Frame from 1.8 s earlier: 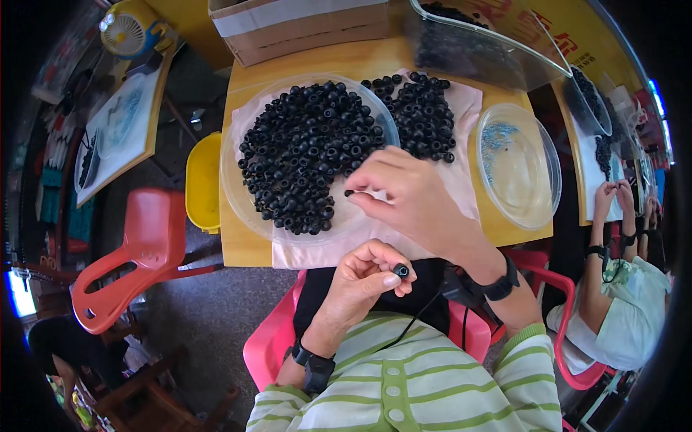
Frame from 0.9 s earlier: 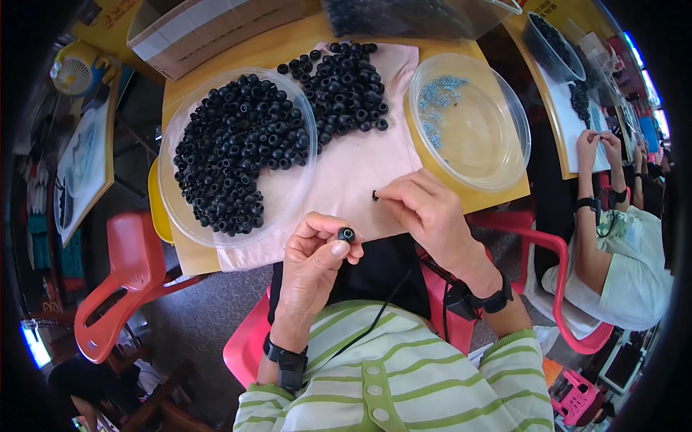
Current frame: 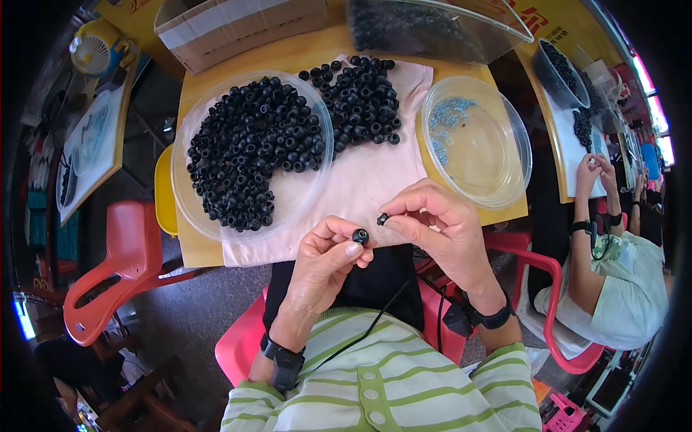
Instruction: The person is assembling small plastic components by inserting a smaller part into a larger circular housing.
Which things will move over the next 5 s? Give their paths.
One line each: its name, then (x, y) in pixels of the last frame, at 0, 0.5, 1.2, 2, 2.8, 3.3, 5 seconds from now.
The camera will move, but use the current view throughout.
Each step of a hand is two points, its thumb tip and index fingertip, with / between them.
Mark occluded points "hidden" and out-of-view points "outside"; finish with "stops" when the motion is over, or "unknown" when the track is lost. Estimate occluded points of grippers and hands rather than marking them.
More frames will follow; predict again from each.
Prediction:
round black plastic housing: (360, 237) (366, 239) (371, 239) (447, 51) hidden hidden hidden
small black plastic plunger: (383, 218) (373, 232) (372, 232) hidden hidden hidden hidden
left hand: (355, 243)/(355, 231) (361, 249)/(361, 233) (363, 246)/(364, 235) (287, 185)/(286, 170) (258, 189)/(248, 180) (269, 197)/(262, 186) (367, 219)/(374, 204)
right hand: (395, 221)/(389, 211) (383, 234)/(380, 224) (385, 248)/(381, 226) (447, 69)/(453, 47) (464, 161)/(467, 156) (455, 168)/(454, 157) (386, 217)/(382, 192)

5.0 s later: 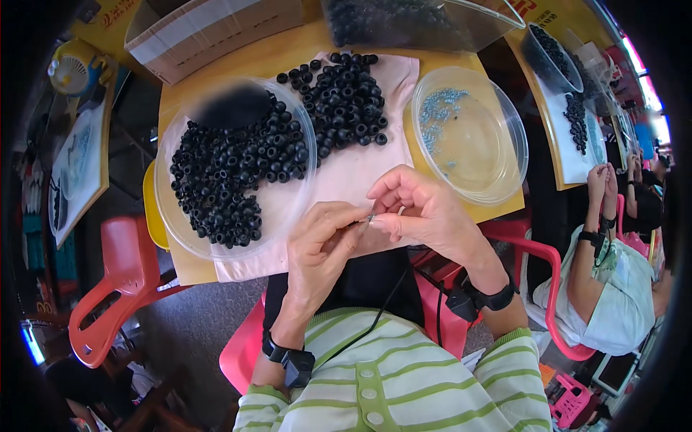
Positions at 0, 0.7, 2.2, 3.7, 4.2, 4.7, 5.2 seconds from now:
round black plastic housing: hidden hidden hidden (345, 214) (349, 230) (350, 254) (344, 268)
small metal spring: hidden hidden hidden (393, 214) (390, 224) (386, 236) (382, 249)
left hand: (358, 226)/(364, 211) (356, 218)/(351, 210) (360, 219)/(355, 212) (355, 217)/(356, 196) (347, 239)/(345, 212) (337, 257)/(345, 235) (335, 276)/(339, 255)
right hand: (378, 223)/(372, 198) (372, 213)/(374, 209) (375, 216)/(380, 213) (405, 223)/(405, 215) (397, 227)/(397, 221) (388, 228)/(390, 222) (389, 255)/(387, 243)

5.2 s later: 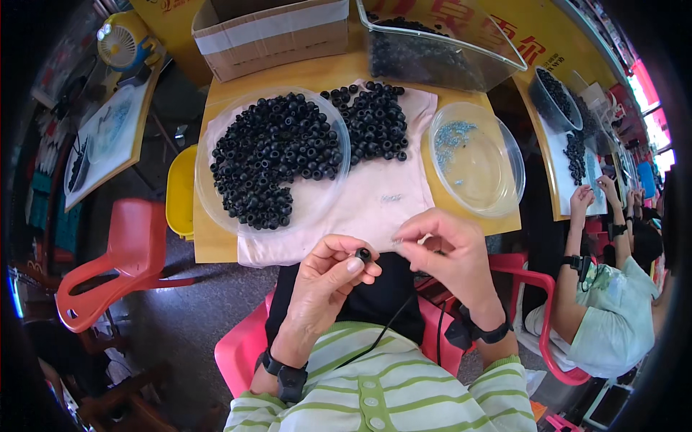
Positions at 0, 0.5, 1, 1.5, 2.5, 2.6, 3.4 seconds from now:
round black plastic housing: (362, 255) (369, 252) (325, 240) (317, 283) (335, 247) (336, 248) (360, 255)
small metal spring: (397, 242) (376, 250) (347, 267) (318, 283) (336, 246) (337, 247) hidden
small black plastic plunger: hidden hidden hidden hidden (353, 230) (355, 232) (368, 251)
left hand: (354, 260)/(359, 244) (361, 258)/(364, 241) (320, 248)/(326, 232) (311, 291)/(313, 272) (329, 256)/(330, 243) (331, 255)/(331, 242) (361, 267)/(355, 249)
right hand: (402, 248)/(402, 236) (381, 254)/(378, 240) (349, 251)/(331, 236) (302, 194)/(296, 188) (360, 232)/(358, 221) (366, 237)/(363, 225) (376, 258)/(379, 245)

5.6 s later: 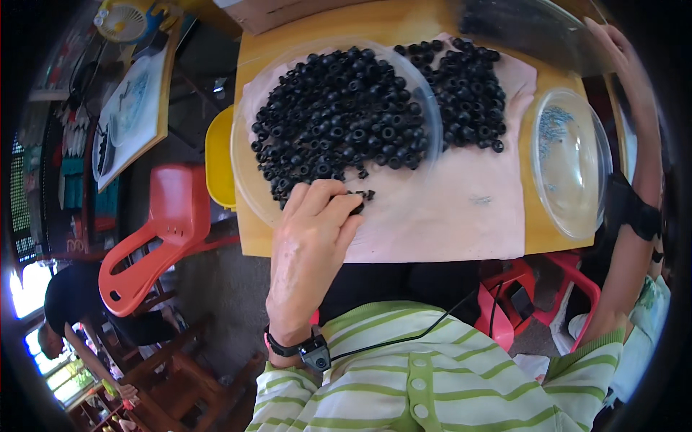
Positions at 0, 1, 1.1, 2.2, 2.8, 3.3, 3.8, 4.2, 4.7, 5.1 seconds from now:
round black plastic housing: (356, 207) (366, 221) (403, 243) (450, 264) (435, 259) (421, 300) (426, 289) (444, 265) (449, 269) (453, 276)
small metal spring: hidden hidden (492, 200) (463, 272) (442, 287) (422, 300) (426, 289) (445, 264) hidden hidden
small black plastic plunger: hidden hidden hidden (371, 196) (371, 196) (378, 194) (384, 191) (468, 248) (465, 271) (461, 271)
left hand: (355, 222)/(354, 200) (361, 230)/(358, 210) (395, 249)/(397, 228) (441, 273)/(445, 251) (425, 266)/(430, 248) (405, 303)/(414, 286) (411, 293)/(422, 274) (431, 272)/(439, 249) (441, 279)/(443, 255) (441, 276)/(447, 263)

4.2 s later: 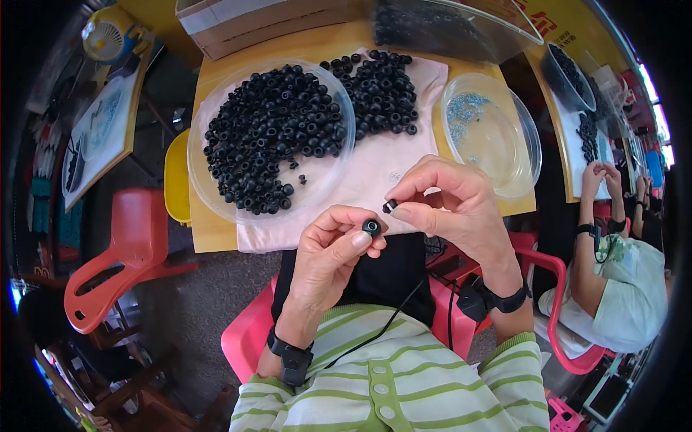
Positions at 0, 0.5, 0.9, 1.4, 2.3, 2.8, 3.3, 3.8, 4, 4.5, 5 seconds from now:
round black plastic housing: (371, 228) (378, 233) (381, 236) (396, 238) hidden hidden hidden hidden hidden hidden hidden
small black plastic plunger: (389, 206) (389, 226) (387, 229) hidden hidden hidden hidden hidden hidden hidden hidden
round black plastic housing: hidden hidden hidden hidden (291, 194) (320, 195) (360, 228) (364, 232) (368, 238) (368, 240) (342, 239)
small metal spring: (395, 176) (395, 176) (395, 176) (395, 176) (395, 176) (395, 176) (395, 179) (392, 214) (382, 243) (358, 240) (334, 238)
left hand: (359, 235)/(365, 215) (371, 243)/(370, 222) (370, 240)/(376, 230) (385, 242)/(387, 232) (294, 203)/(288, 184) (325, 208)/(314, 184) (358, 237)/(351, 219) (359, 239)/(357, 221) (363, 248)/(360, 226) (362, 250)/(361, 230) (329, 245)/(338, 229)
right hand: (400, 209)/(396, 198) (402, 231)/(399, 220) (399, 241)/(393, 222) (401, 244)/(405, 227) (489, 8)/(494, 5) (406, 187)/(410, 178) (402, 188)/(404, 181) (400, 218)/(401, 210) (394, 247)/(394, 236) (385, 248)/(379, 238) (342, 220)/(335, 198)

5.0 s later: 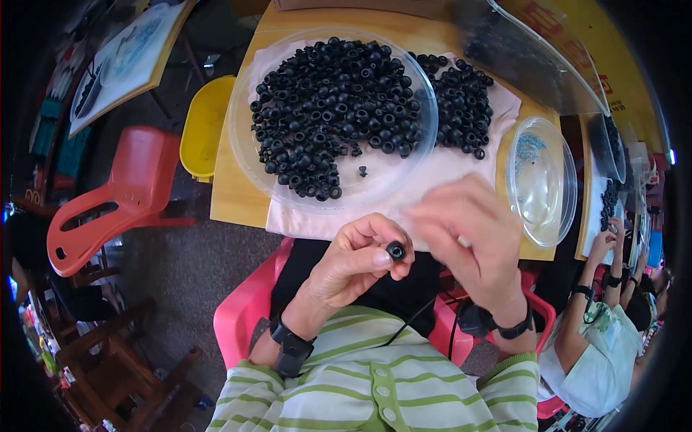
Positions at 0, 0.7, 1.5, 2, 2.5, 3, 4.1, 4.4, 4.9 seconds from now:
round black plastic housing: (396, 251) (402, 261) (450, 258) (454, 266) (460, 247) hidden hidden hidden hidden
small black plastic plunger: (362, 171) (373, 166) (473, 259) (466, 261) hidden hidden hidden hidden hidden
tangle of small metal springs: hidden hidden hidden hidden hidden hidden (517, 198) (482, 235) (445, 229)
left hand: (382, 255)/(393, 239) (391, 267)/(396, 250) (444, 270)/(441, 244) (442, 270)/(443, 258) (447, 255)/(445, 242) (301, 173)/(286, 142) (336, 178)/(340, 152) (436, 235)/(458, 216) (431, 235)/(441, 221)
right hand: (408, 234)/(410, 210) (378, 175)/(381, 164) (480, 260)/(475, 251) (463, 272)/(478, 258) (466, 258)/(477, 252) (557, 52)/(563, 56) (521, 204)/(525, 198) (490, 242)/(488, 232) (460, 230)/(452, 233)

